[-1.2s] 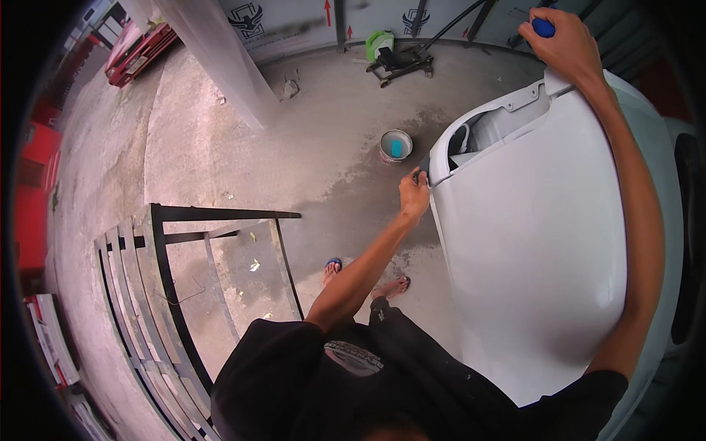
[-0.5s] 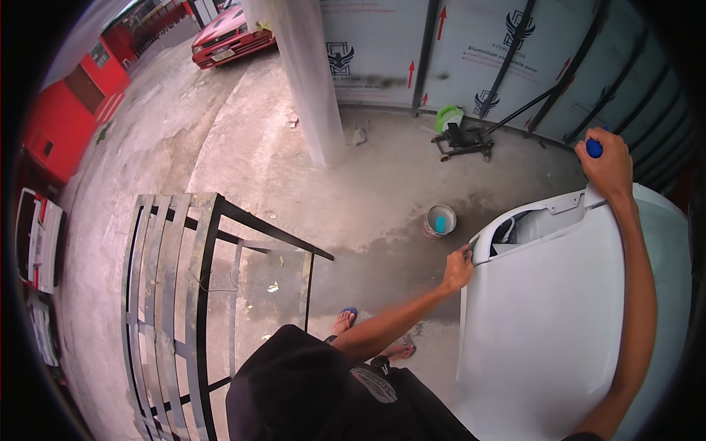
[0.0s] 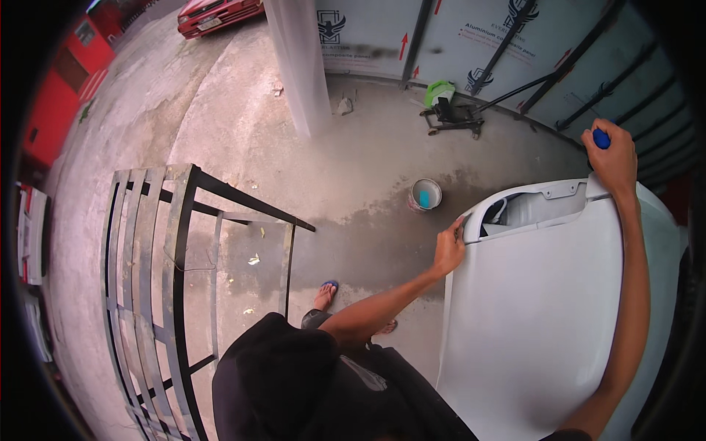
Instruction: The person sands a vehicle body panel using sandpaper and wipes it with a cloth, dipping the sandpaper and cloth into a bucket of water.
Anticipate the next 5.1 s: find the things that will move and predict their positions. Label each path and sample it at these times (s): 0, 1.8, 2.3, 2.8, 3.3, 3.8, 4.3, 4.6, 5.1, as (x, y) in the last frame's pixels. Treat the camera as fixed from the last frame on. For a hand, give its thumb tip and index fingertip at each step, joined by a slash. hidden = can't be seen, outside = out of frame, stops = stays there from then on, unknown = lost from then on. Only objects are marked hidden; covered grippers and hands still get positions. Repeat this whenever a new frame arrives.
dark gray sandpaper: (461, 225) (477, 234) (466, 214) (462, 233) (459, 214) (462, 216) (460, 214) (465, 214) (472, 215)
blue cloth: (601, 138) hidden hidden hidden hidden (603, 139) (617, 151) (621, 158) (631, 163)
left hand: (462, 227)/(462, 216) (467, 234)/(480, 212) (463, 228)/(470, 214) (459, 230)/(459, 220) (457, 222)/(461, 213) (460, 215)/(458, 209) (458, 217)/(458, 213) stops
right hand: (587, 133)/(597, 143) (585, 137)/(592, 145) (589, 138)/(603, 152) (588, 137)/(597, 149) (589, 136)/(603, 149) (591, 140)/(604, 150) (599, 142)/(608, 151) (603, 142)/(610, 151) (614, 145)/(623, 148)

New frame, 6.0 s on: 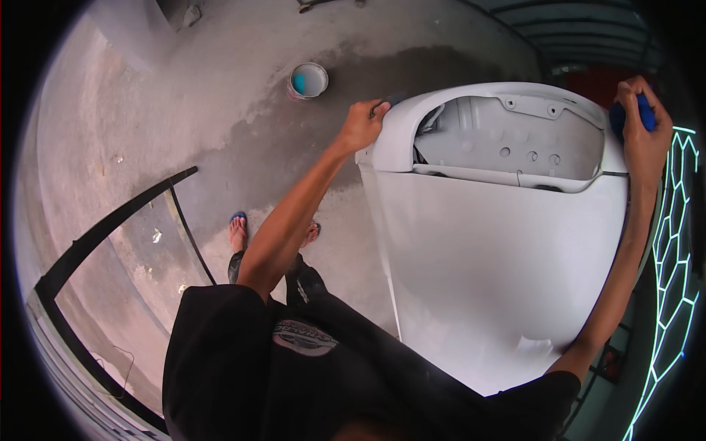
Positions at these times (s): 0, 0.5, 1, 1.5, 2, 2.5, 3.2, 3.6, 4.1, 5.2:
dark gray sandpaper: (392, 101) (385, 119) (416, 91) (399, 110) (409, 100) (426, 88) (407, 86) (392, 90) (379, 125) (382, 126)
blue cloth: (634, 114) (630, 107) (631, 103) (631, 101) (635, 99) (638, 109) (632, 97) (629, 90) hidden (631, 98)
left hand: (388, 108)/(385, 110) (387, 107)/(385, 107) (405, 107)/(404, 106) (400, 104)/(399, 105) (407, 102)/(404, 102) (413, 101)/(414, 99) (408, 98)/(400, 103) (400, 98)/(396, 105) (390, 109)/(387, 111) (383, 112)/(382, 111)
right hand: (618, 83)/(621, 93) (614, 79)/(615, 89) (615, 79)/(615, 86) (612, 77)/(615, 83) (622, 84)/(627, 102) (626, 90)/(636, 112) (620, 86)/(624, 102) (623, 88)/(620, 95) (624, 87)/(624, 97) (622, 86)/(627, 102)

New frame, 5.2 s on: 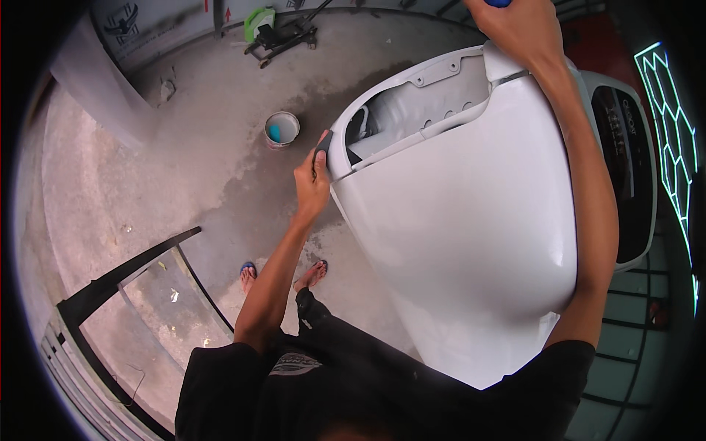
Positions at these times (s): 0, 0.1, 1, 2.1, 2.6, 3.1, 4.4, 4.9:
dark gray sandpaper: (324, 144) (324, 134) (324, 154) (324, 175) (325, 174) (318, 157) (337, 153) (329, 113)
left hand: (320, 131)/(323, 132) (323, 132)/(325, 133) (324, 159)/(327, 150) (325, 183)/(325, 173) (321, 182)/(324, 182) (325, 166)/(326, 165) (332, 130)/(328, 110) (332, 113)/(334, 125)

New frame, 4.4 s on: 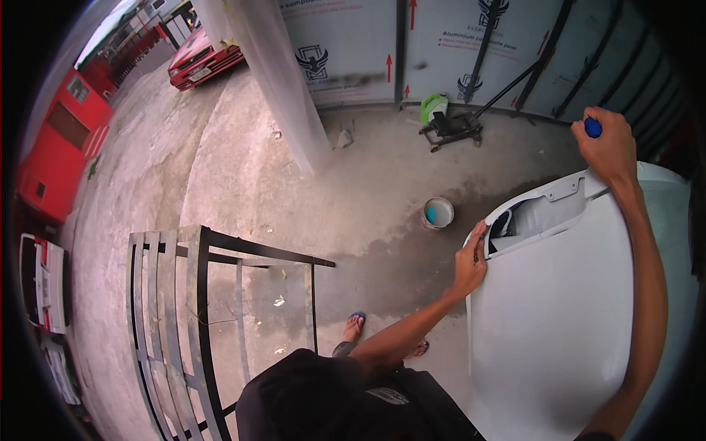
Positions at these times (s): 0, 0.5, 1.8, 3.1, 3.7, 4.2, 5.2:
dark gray sandpaper: (481, 240) (482, 209) (474, 230) (490, 219) (504, 211) (495, 213) (492, 233)
blue cloth: hidden hidden (583, 132) (613, 164) (622, 170) (630, 175) (637, 180)
left hand: (482, 221)/(483, 205) (485, 209)/(484, 220) (475, 235)/(475, 226) (485, 220)/(490, 215) (498, 212)/(504, 213) (493, 210)/(503, 206) (484, 230)/(485, 255)
right hand: (578, 123)/(592, 135) (580, 125)/(592, 136) (563, 131)/(568, 126) (603, 166)/(605, 162) (618, 163)/(624, 170) (633, 168)/(631, 173) (641, 182)/(636, 173)

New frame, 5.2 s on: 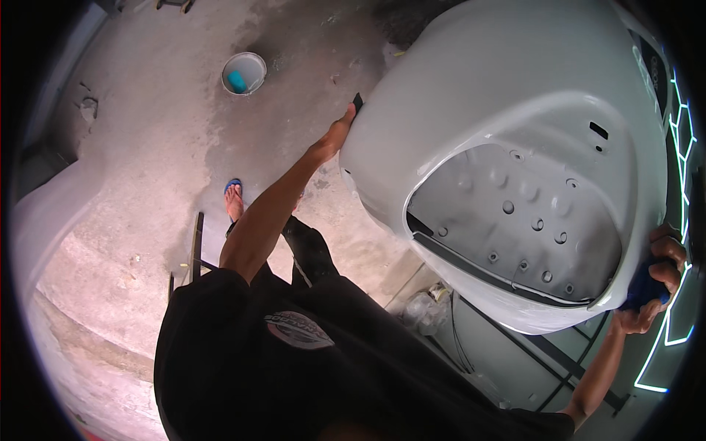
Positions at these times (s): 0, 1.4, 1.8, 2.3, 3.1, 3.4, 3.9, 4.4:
dark gray sandpaper: (357, 104) (412, 182) (391, 190) (427, 112) (461, 110) (437, 146) (199, 183) (131, 218)
blue cloth: (646, 287) (646, 285) (647, 281) (648, 276) (646, 284) (646, 283) (646, 270) (647, 274)
left hand: (349, 119)/(361, 131) (421, 197)/(416, 119) (401, 187)/(391, 120) (417, 153)/(412, 110) (432, 139)/(443, 114) (433, 150)/(450, 118) (203, 186)/(203, 189) (127, 208)/(132, 212)
right hand: (643, 311)/(653, 270) (650, 292)/(649, 257) (650, 286)/(650, 250) (653, 279)/(652, 245) (652, 287)/(647, 253) (651, 287)/(648, 251) (653, 266)/(648, 241) (646, 260)/(649, 248)

